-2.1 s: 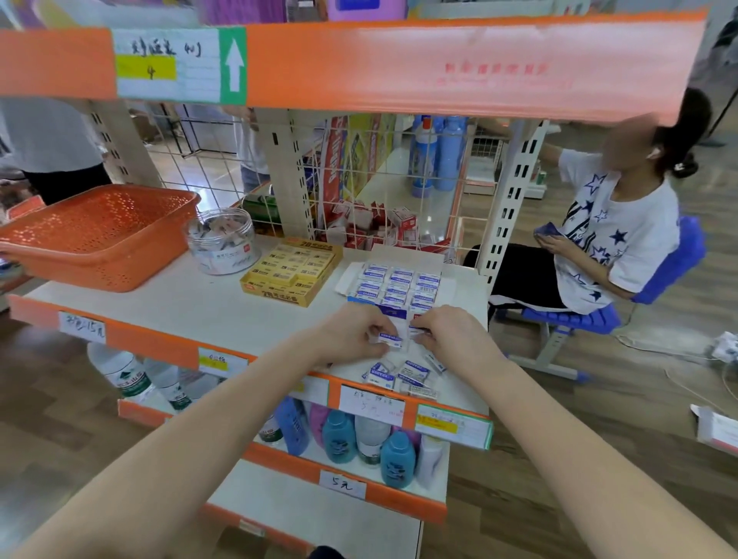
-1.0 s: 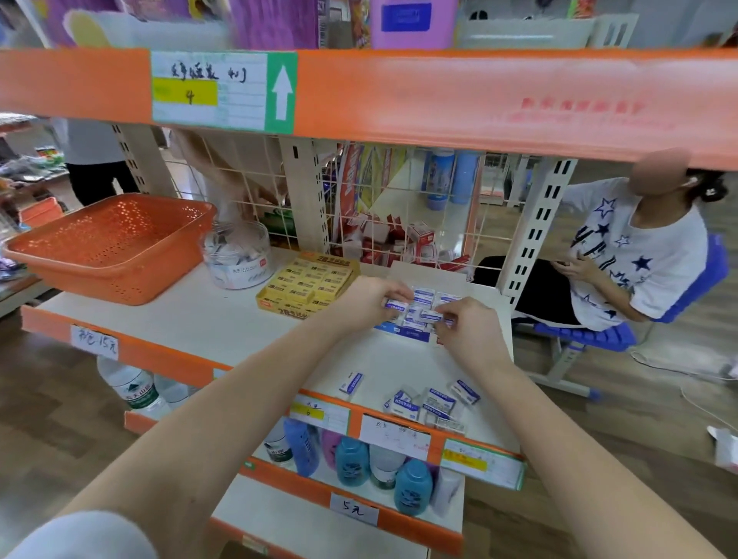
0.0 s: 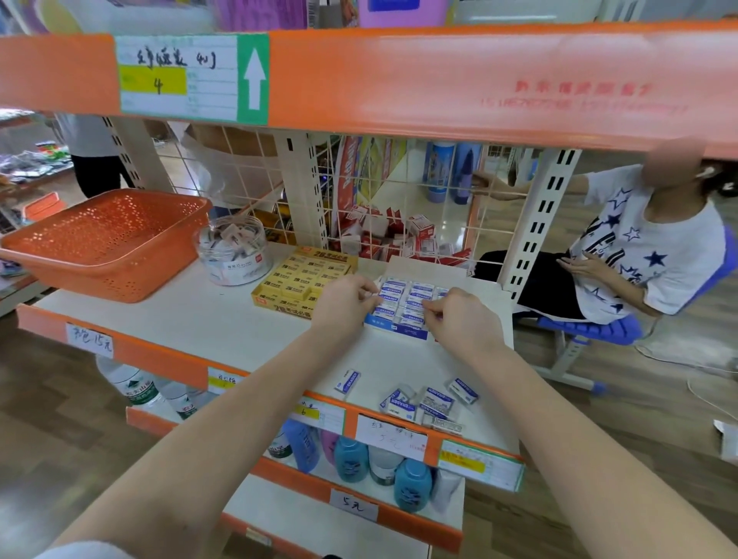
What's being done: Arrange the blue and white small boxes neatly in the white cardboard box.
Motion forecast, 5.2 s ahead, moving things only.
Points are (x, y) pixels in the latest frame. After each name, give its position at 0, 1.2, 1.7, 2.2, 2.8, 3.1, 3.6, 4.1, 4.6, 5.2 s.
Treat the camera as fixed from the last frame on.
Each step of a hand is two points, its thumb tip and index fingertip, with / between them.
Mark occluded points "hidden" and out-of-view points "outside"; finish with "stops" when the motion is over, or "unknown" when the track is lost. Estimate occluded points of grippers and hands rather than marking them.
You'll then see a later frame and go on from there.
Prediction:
small blue and white box: (400, 408) (386, 372) (381, 364) (379, 357) (373, 354) (383, 332) (380, 315) (381, 300) (388, 309) (388, 311)
small blue and white box: (462, 391) hidden hidden hidden (427, 348) (443, 345) (453, 309) (447, 306) stops
small blue and white box: (434, 407) (432, 385) (422, 380) (411, 364) (418, 356) stops
small blue and white box: (347, 380) hidden (350, 379) (371, 372) (367, 377) stops
small blue and white box: (445, 425) (445, 425) (439, 419) (409, 379) stops
small blue and white box: (438, 398) (444, 381) (431, 371) (420, 357) (425, 347) stops
left hand: (379, 295)/(377, 288) (384, 378)/(399, 359) (355, 370)/(344, 338) (377, 374)/(381, 341) (380, 354)/(376, 348) (381, 334)/(384, 333) (380, 321)/(386, 308) (381, 303)/(382, 289) (386, 309)/(392, 297) (379, 303)/(385, 298)
right hand: (426, 302)/(420, 299) (420, 393)/(407, 376) (430, 410)/(423, 355) (407, 376)/(407, 340) (433, 356)/(430, 335) (438, 350)/(426, 339) (456, 312)/(448, 295) (442, 308)/(443, 298) (446, 313)/(445, 311) (445, 314)/(444, 309)

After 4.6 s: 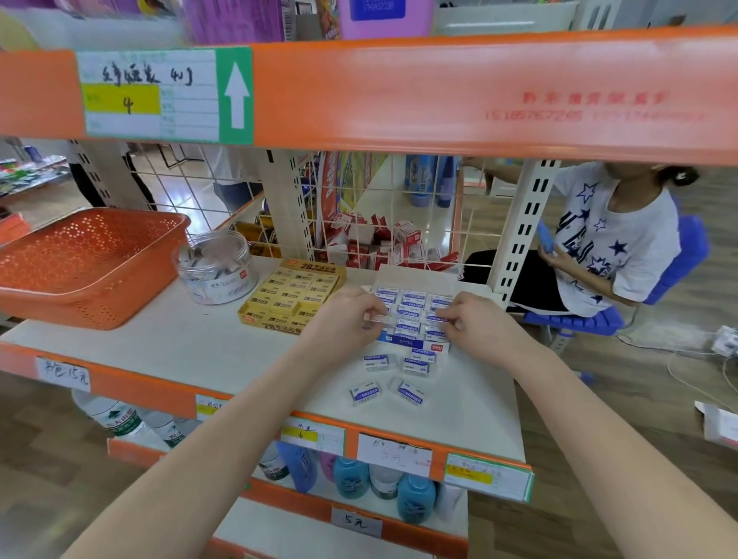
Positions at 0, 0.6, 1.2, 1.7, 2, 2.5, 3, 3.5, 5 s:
small blue and white box: (377, 361) (377, 361) (377, 361) (374, 361) (371, 363) (358, 331) (410, 313) (410, 325) (386, 319)
small blue and white box: (415, 367) (415, 367) (415, 367) (416, 365) (414, 368) (421, 330) (453, 334) (445, 328) (435, 326)
left hand: (379, 320)/(384, 307) (371, 314)/(378, 308) (363, 312)/(360, 318) (381, 365)/(377, 347) (366, 369)/(370, 351) (360, 345)/(370, 318) (408, 318)/(422, 296) (401, 318)/(414, 309) (391, 319)/(372, 322)
right hand: (440, 320)/(439, 317) (439, 321)/(437, 315) (441, 311)/(437, 313) (403, 364)/(399, 344) (401, 367)/(401, 352) (421, 336)/(414, 315) (463, 338)/(458, 321) (453, 332)/(452, 318) (435, 325)/(430, 322)

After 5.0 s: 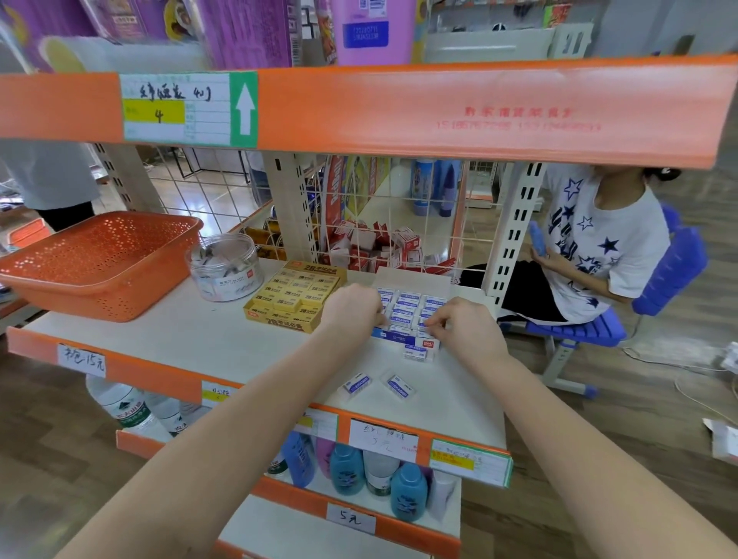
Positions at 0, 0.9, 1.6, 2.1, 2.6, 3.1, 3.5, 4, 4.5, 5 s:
small blue and white box: (357, 384) (357, 384) (359, 382) (357, 347) (352, 320) (350, 310) (334, 316) (328, 321) (361, 320) (399, 328)
small blue and white box: (399, 387) (399, 387) (411, 365) (421, 327) (407, 319) (391, 318) (391, 324) (369, 319) hidden hidden
left hand: (386, 317)/(369, 320) (369, 314)/(374, 317) (362, 392)/(363, 367) (357, 361)/(367, 340) (350, 327)/(357, 307) (348, 319)/(356, 290) (331, 324)/(338, 298) (323, 330)/(330, 305) (352, 326)/(360, 302) (370, 330)/(381, 303)
right hand: (428, 323)/(423, 321) (430, 322)/(421, 317) (406, 374)/(389, 346) (418, 340)/(412, 323) (404, 325)/(404, 316) (392, 323)/(385, 318) (396, 321)/(387, 316) (375, 322)/(369, 321) (373, 325)/(363, 307) (408, 331)/(405, 326)

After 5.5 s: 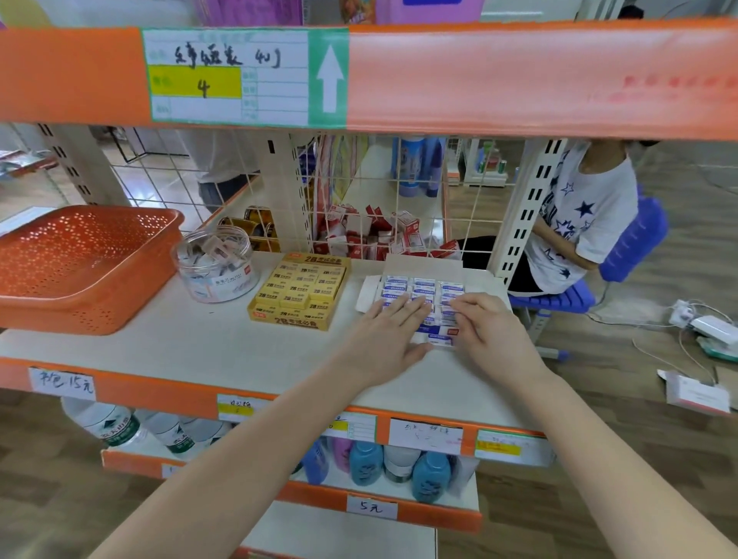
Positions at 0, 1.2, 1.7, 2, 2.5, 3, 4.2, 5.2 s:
small blue and white box: (439, 340) (435, 354) (442, 335) (450, 327) (464, 316) (453, 318) hidden hidden
left hand: (431, 338)/(430, 295) (434, 354)/(438, 342) (442, 338)/(447, 324) (445, 342)/(449, 314) (437, 332)/(417, 288) (441, 335)/(416, 286) (440, 329)/(421, 273) (295, 348)/(275, 305)
right hand: (459, 321)/(451, 308) (447, 358)/(434, 341) (447, 340)/(437, 321) (461, 327)/(458, 318) (465, 318)/(461, 301) (458, 341)/(460, 323) (425, 327)/(437, 280) (331, 321)/(339, 279)

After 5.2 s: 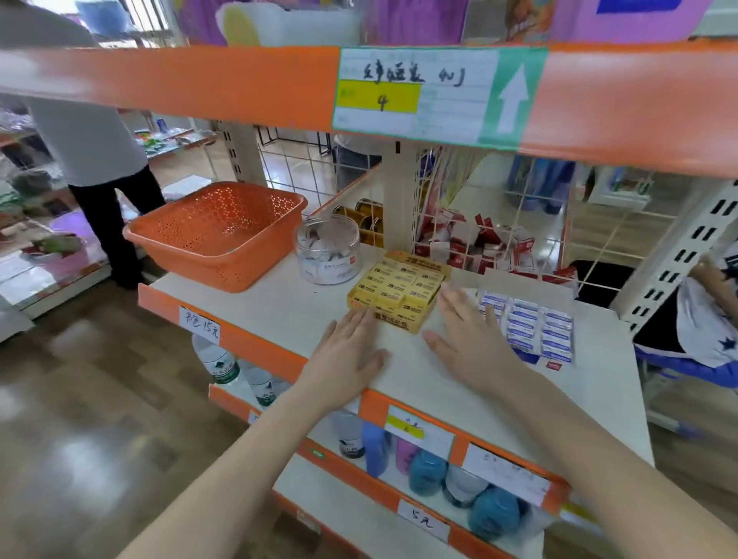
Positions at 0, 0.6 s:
left hand: (385, 344)/(373, 299) (320, 344)/(324, 304)
right hand: (424, 327)/(439, 287) (372, 329)/(375, 299)

